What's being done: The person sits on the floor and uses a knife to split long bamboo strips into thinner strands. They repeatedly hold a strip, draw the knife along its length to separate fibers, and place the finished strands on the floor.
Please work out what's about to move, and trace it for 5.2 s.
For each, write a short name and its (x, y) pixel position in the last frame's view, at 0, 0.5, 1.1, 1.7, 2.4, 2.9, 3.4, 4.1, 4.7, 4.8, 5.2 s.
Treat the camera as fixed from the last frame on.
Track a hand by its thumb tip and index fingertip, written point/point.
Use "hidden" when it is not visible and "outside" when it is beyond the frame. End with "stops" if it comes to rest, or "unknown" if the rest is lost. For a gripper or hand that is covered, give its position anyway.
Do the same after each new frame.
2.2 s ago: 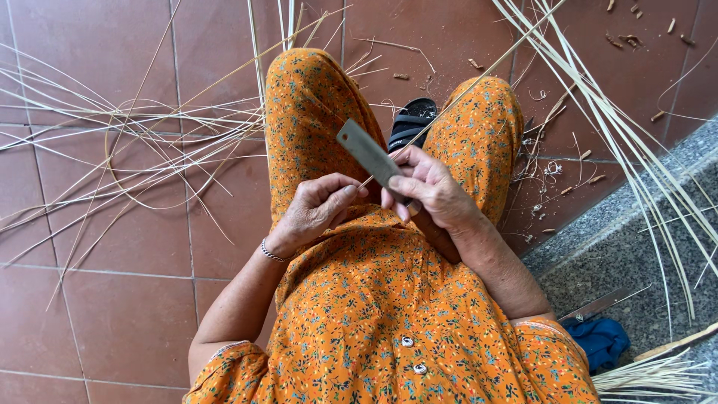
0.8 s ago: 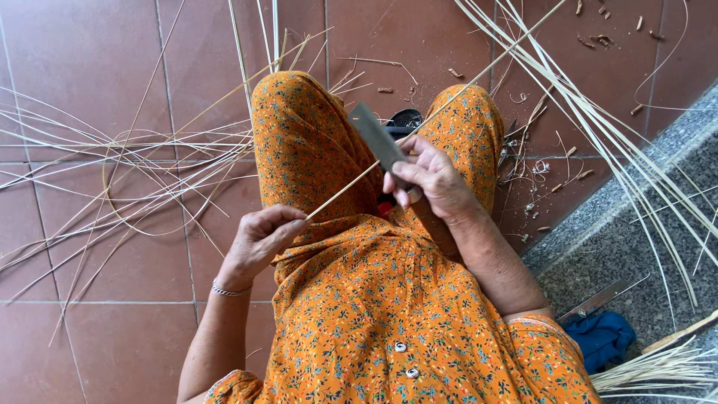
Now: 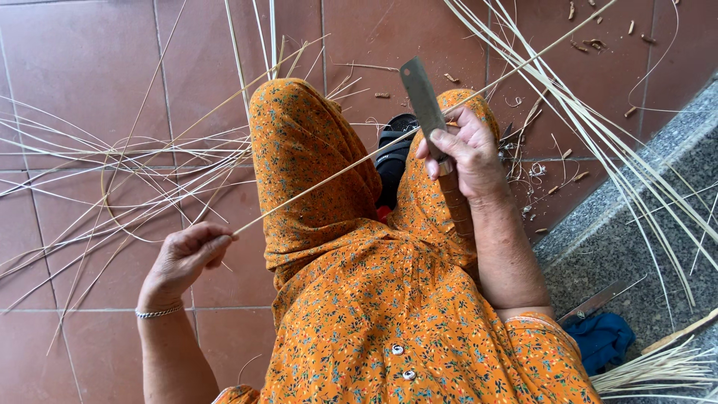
knife with a wooden handle: (438, 137) (386, 168) (418, 153) (449, 138) (399, 170) (413, 159) (422, 154) (443, 138) (406, 164) (400, 165) (416, 155)
long thin bamboo strip: (413, 131) (409, 133) (396, 151) (414, 140) (403, 139) (385, 154) (393, 151) (411, 137) (384, 163) (376, 166) (378, 163)
left hand: (231, 237)/(236, 233) (342, 174)/(341, 167) (319, 199)/(321, 196) (261, 217)/(266, 212) (316, 195)/(313, 190) (302, 206)/(301, 202) (272, 219)/(270, 215) (232, 215)/(230, 205) (366, 175)/(362, 171) (363, 178)/(359, 174) (339, 191)/(335, 188)
right hand: (435, 133)/(438, 122) (385, 163)/(385, 151) (418, 149)/(421, 137) (448, 134)/(453, 122) (397, 166)/(393, 154) (411, 153)/(411, 141) (424, 148)/(423, 136) (443, 136)/(449, 124) (403, 160)/(404, 149) (401, 162)/(401, 151) (420, 150)/(421, 137)

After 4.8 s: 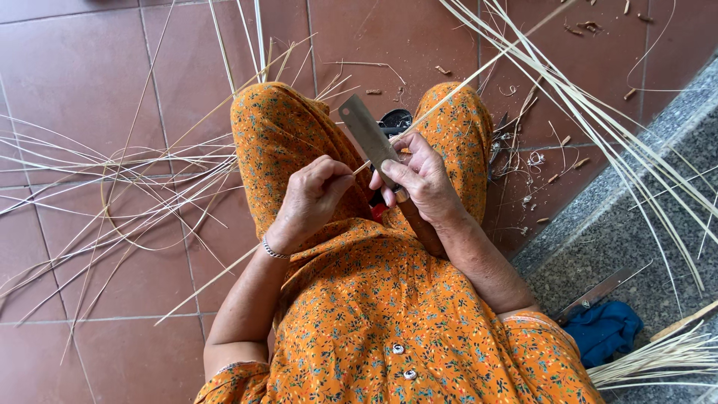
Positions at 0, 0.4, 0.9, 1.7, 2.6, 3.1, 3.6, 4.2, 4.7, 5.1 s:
knife with a wooden handle: (387, 165) (403, 154) (458, 125) (385, 176) (439, 135) (441, 132) (402, 165) (424, 148) (460, 133) (423, 148)
long thin bamboo strip: (363, 167) (365, 164) (372, 160) (352, 174) (346, 174) (383, 150) (368, 156) (360, 173) (352, 177) (346, 182)
left hand: (351, 180)/(346, 176) (328, 194)/(323, 191) (282, 214)/(280, 210) (337, 191)/(338, 185) (279, 218)/(281, 211) (284, 208)/(287, 190) (352, 172)/(351, 165) (327, 197)/(327, 191) (281, 217)/(282, 211) (332, 200)/(332, 186)
right hand: (388, 162)/(388, 150) (406, 148)/(407, 136) (458, 119)/(462, 106) (386, 169)/(379, 155) (438, 132)/(440, 119) (441, 134)/(443, 120) (404, 161)/(399, 143) (423, 145)/(420, 137) (460, 128)/(461, 120) (426, 147)/(425, 138)

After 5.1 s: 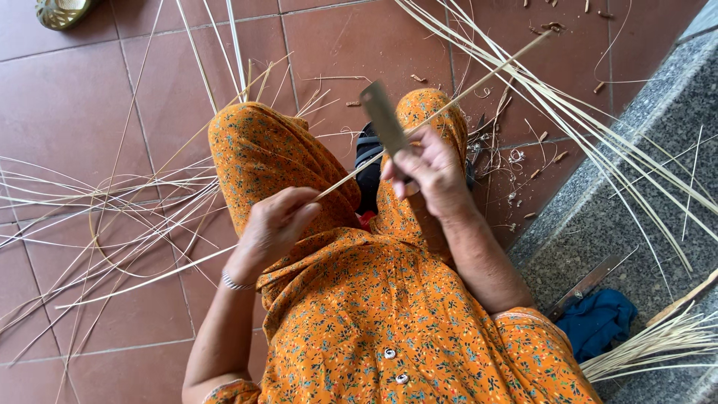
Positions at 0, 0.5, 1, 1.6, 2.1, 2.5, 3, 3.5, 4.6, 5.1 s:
knife with a wooden handle: (399, 153) (429, 144) (499, 118) (384, 180) (410, 163) (436, 139) (496, 120) (482, 109) (483, 92) (505, 88)
long thin bamboo strip: (328, 191) (316, 196) (288, 206) (349, 179) (329, 202) (312, 215) (303, 205) (330, 192) outside (159, 237)
left hand: (315, 209)/(315, 196) (311, 204)/(309, 201) (285, 212)/(284, 210) (339, 189)/(340, 182) (321, 210)/(324, 204) (307, 221)/(310, 215) (299, 214)/(301, 209) (262, 234)/(261, 226) outside (37, 315)/(22, 340)
right hand: (401, 151)/(401, 143) (429, 142)/(429, 132) (502, 104)/(503, 97) (385, 175)/(375, 156) (409, 156)/(405, 142) (438, 136)/(437, 121) (496, 113)/(493, 93) (485, 115)/(485, 90) (485, 50)/(475, 45) (503, 51)/(494, 46)

